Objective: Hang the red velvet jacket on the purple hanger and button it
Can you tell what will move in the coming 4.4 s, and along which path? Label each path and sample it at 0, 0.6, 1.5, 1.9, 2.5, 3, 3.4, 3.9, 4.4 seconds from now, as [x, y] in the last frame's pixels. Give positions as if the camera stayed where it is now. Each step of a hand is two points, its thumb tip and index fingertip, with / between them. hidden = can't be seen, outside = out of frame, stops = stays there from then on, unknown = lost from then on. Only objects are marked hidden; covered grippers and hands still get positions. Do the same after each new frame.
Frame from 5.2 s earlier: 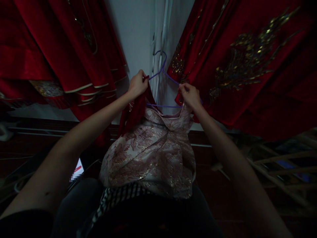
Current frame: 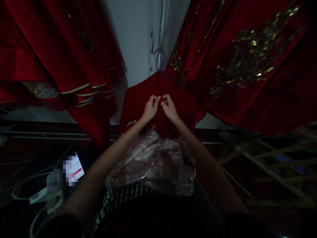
red velvet jacket: [159, 109] [159, 109] [160, 108] [161, 107] [161, 103] [159, 105] [161, 104] [162, 102] [161, 106]
left hand: [161, 96]/[160, 101] [157, 104]/[155, 102] [160, 105]/[158, 104] [159, 107]/[160, 105] [161, 113]/[165, 104] [151, 131]/[149, 123] [141, 128]/[140, 124] [143, 121]/[142, 119] [160, 133]/[160, 135]
right hand: [161, 101]/[161, 100] [164, 105]/[162, 102] [163, 105]/[160, 98] [163, 104]/[161, 98] [162, 111]/[165, 102] [159, 130]/[162, 121] [168, 125]/[170, 117] [182, 113]/[178, 116] [164, 116]/[161, 110]

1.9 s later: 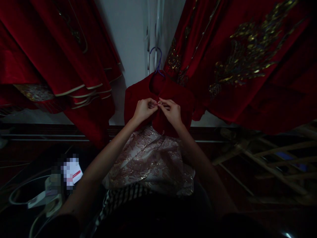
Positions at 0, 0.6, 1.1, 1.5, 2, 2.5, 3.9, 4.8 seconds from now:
left hand: [157, 107]/[157, 105] [158, 113]/[163, 104] [149, 132]/[147, 123] [139, 129]/[138, 125] [140, 122]/[140, 120] [159, 134]/[159, 135] [145, 113]/[144, 111] [145, 114]/[144, 111]
right hand: [160, 105]/[158, 98] [160, 111]/[163, 102] [158, 130]/[161, 121] [167, 125]/[168, 118] [181, 113]/[176, 116] [162, 116]/[159, 111] [149, 112]/[148, 109] [148, 111]/[147, 108]

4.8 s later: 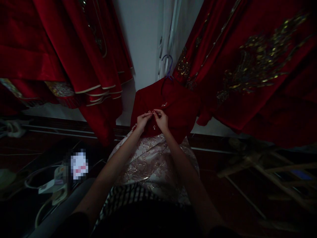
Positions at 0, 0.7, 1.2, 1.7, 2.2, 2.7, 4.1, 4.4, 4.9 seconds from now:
left hand: [153, 115]/[152, 113] [152, 113]/[151, 113] [155, 133]/[154, 127] [155, 133]/[154, 129] [154, 132]/[153, 130] [155, 133]/[154, 131] [156, 133]/[155, 131] stops
right hand: [155, 113]/[155, 110] [154, 111]/[154, 110] [169, 125]/[167, 123] [158, 134]/[159, 129] [166, 125]/[169, 124] [157, 131]/[157, 129] [159, 132]/[157, 130] [159, 131]/[157, 129] [160, 129]/[159, 128]

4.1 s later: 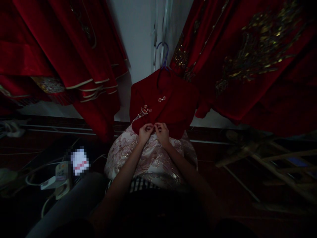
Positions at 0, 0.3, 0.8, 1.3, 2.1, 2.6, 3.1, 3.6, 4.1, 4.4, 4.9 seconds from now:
left hand: [153, 128]/[152, 125] [153, 127]/[153, 125] [154, 126]/[154, 124] [152, 125]/[151, 123] [155, 126]/[153, 125] [155, 126]/[153, 125] [154, 126]/[153, 126] [148, 109]/[148, 111] [151, 107]/[150, 107] [150, 109]/[148, 109] [160, 102]/[161, 100]

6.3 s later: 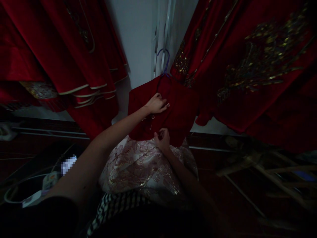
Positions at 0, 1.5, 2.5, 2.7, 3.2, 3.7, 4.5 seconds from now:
red velvet jacket: [163, 111] [162, 102] [130, 129] [126, 133] stops
pink brocade dress: [151, 165] [151, 165] [151, 165] [155, 158] [155, 157] [155, 158] [153, 163]
left hand: [168, 108]/[165, 108] [144, 103]/[137, 88] unknown
right hand: [157, 133]/[160, 132] [175, 94]/[180, 94] [198, 92]/[195, 95] [195, 93]/[194, 93] [194, 91]/[191, 91] [195, 92]/[193, 91] [192, 106]/[191, 106]

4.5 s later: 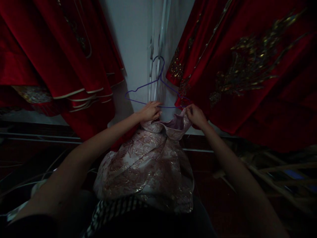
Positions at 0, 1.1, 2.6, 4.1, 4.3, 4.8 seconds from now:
red velvet jacket: [124, 139] [124, 139] [124, 139] [124, 132] [125, 133] [123, 125]
pink brocade dress: [150, 167] [150, 167] [151, 159] stops
left hand: [160, 115]/[159, 114] [165, 122]/[163, 123] [127, 101]/[128, 103] [128, 120]/[127, 118] [128, 130]/[131, 123] [127, 111]/[127, 113]
right hand: [187, 110]/[186, 109] [189, 96]/[186, 97] [188, 94]/[186, 95] [187, 95]/[185, 98] stops

